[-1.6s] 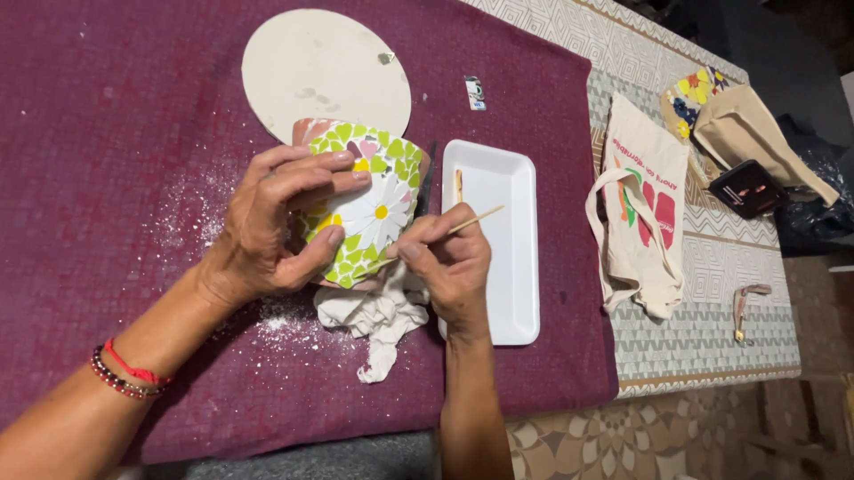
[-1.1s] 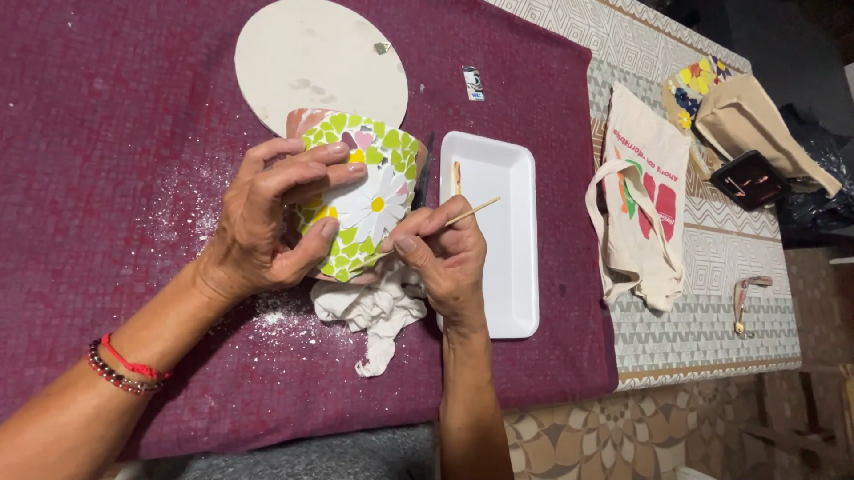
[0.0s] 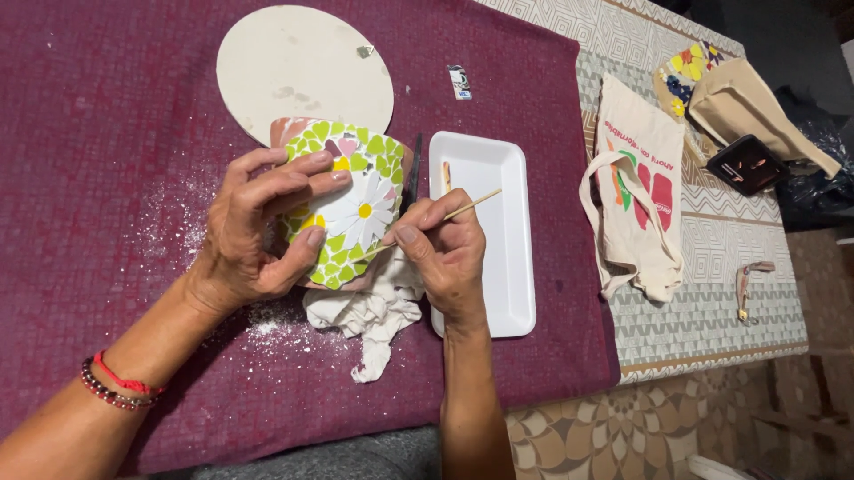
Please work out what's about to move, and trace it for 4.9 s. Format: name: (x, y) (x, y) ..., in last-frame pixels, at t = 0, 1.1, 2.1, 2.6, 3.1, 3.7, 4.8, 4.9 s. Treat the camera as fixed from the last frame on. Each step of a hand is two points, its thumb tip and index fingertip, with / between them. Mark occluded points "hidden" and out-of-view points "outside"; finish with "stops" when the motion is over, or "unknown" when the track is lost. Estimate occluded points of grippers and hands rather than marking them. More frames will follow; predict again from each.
thin wooden skewer: (435, 223) (430, 202) (422, 308) (416, 308) (422, 303) stops
left hand: (329, 231)/(307, 188) (329, 229)/(307, 188) (340, 273)/(360, 208) stops
right hand: (399, 226)/(427, 227) (398, 212)/(406, 208) (357, 277)/(384, 287) (352, 270)/(378, 288) (364, 269)/(389, 284) (356, 268)/(377, 281) stops

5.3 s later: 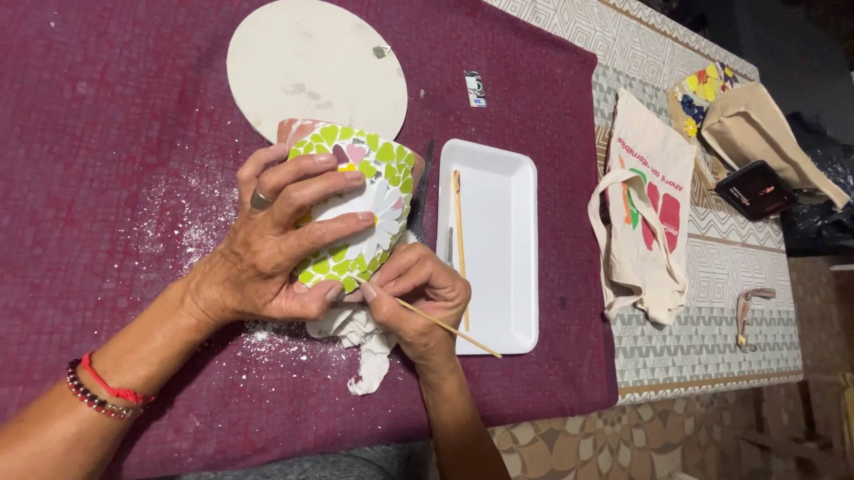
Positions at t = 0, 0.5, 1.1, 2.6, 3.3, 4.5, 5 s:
thin wooden skewer: (430, 317) (430, 316) (431, 314) (437, 295) (420, 298) (425, 329) (423, 316)
left hand: (344, 284)/(371, 223) (344, 285)/(371, 222) (344, 284)/(371, 223) (364, 310)/(326, 179) (358, 300)/(330, 174) (363, 304)/(311, 173) (359, 298)/(272, 143)
right hand: (364, 286)/(389, 302) (365, 283)/(390, 299) (363, 286)/(389, 299) (384, 247)/(401, 263) (368, 248)/(383, 265) (364, 275)/(374, 298) (359, 262)/(372, 283)

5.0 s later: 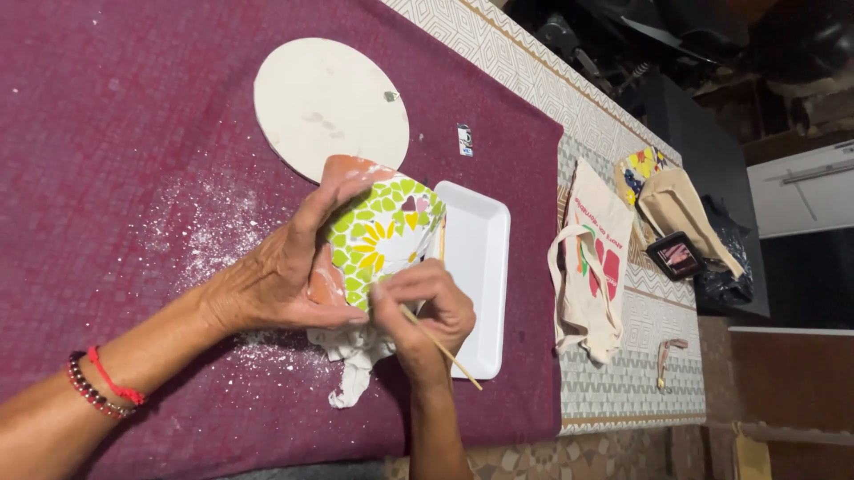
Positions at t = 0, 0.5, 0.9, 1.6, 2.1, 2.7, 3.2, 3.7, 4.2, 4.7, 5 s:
terracotta pot with flower mosaic: (375, 235) (371, 233) (380, 235) (410, 234) stops
thin wooden skewer: (430, 336) (422, 320) (480, 249) (488, 263) (484, 249) (473, 253) (477, 248) (479, 256) (470, 267) (478, 265) (478, 263)
left hand: (372, 315)/(343, 180) (370, 318)/(332, 186) (386, 314)/(355, 202) (418, 289)/(401, 204) (419, 291)/(396, 205) (413, 289)/(393, 203) stops
right hand: (377, 284)/(389, 303) (377, 261)/(387, 283) (438, 239)/(469, 236) (455, 252)/(489, 236) (459, 246)/(488, 237) (443, 250)/(477, 243) (449, 245)/(483, 232) (452, 249)/(483, 253) (446, 257)/(478, 270) (451, 254)/(478, 260) (454, 254)/(482, 258)

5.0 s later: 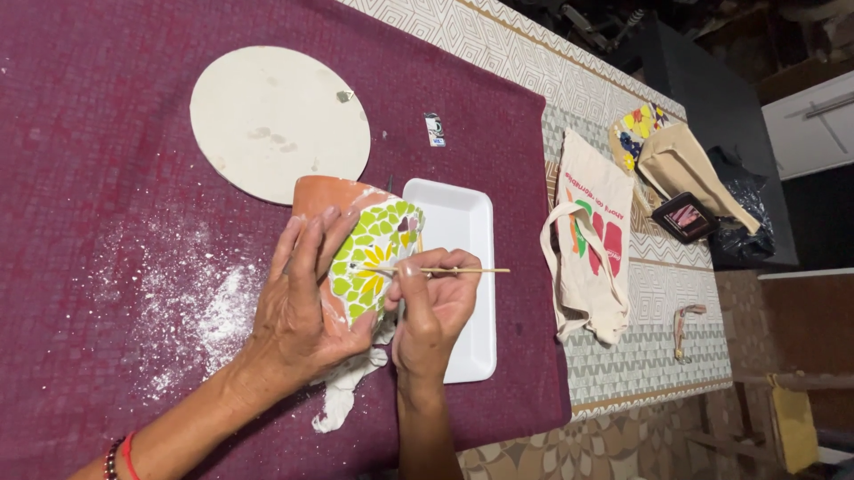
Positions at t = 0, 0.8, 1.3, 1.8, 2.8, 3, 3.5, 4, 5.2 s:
thin wooden skewer: (436, 271) (446, 258) (439, 246) (438, 242) (439, 250) (463, 239) (454, 232) (454, 236) (443, 242)
left hand: (370, 303)/(325, 227) (373, 308)/(324, 227) (376, 307)/(323, 225) (376, 310)/(325, 226) (378, 307)/(326, 227) (377, 310)/(306, 225) (375, 312)/(314, 226) stops
right hand: (408, 265)/(442, 265) (428, 252)/(456, 255) (409, 243)/(443, 237) (412, 239)/(447, 238) (412, 245)/(446, 249) (439, 229)/(471, 237) (422, 224)/(453, 227) (430, 229)/(456, 233) (414, 236)/(446, 241)

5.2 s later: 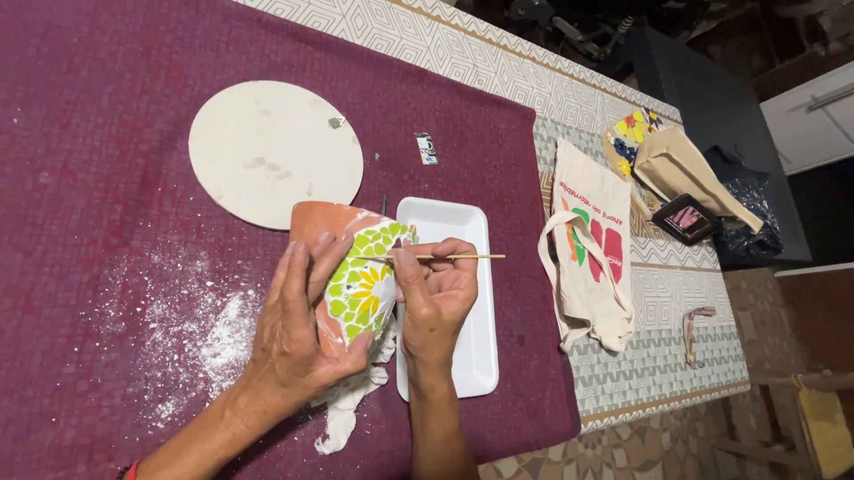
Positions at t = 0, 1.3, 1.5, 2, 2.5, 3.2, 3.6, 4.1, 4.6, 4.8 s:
thin wooden skewer: (431, 257) (446, 205) (440, 202) (423, 204) (432, 200) (449, 198) (448, 198) (433, 200) stops
right hand: (402, 253)/(435, 256) (424, 205)/(449, 191) (417, 208)/(442, 193) (404, 213)/(428, 195) (403, 209)/(431, 194) (418, 206)/(445, 190) (421, 204)/(448, 187) (400, 212)/(429, 197) (418, 207)/(443, 194) (415, 209)/(439, 194)

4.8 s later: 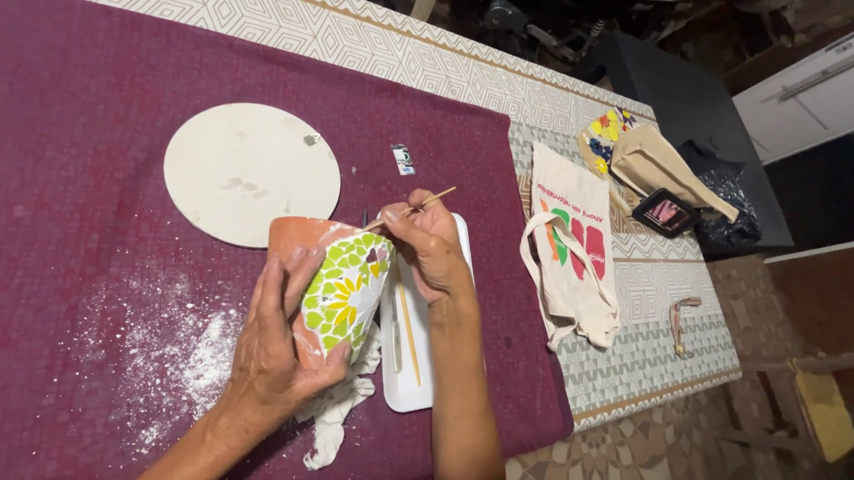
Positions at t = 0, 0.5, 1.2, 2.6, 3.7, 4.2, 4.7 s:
thin wooden skewer: (404, 212) (398, 214) (377, 193) (343, 200) (343, 198) (334, 203) (331, 210)
left hand: (349, 340)/(278, 264) (349, 339)/(269, 262) (353, 341)/(247, 278) stops
right hand: (387, 219)/(412, 203) (373, 222)/(400, 207) (346, 227)/(371, 201) (317, 238)/(333, 196) (318, 238)/(326, 197) (307, 252)/(317, 208) (301, 259)/(307, 215)

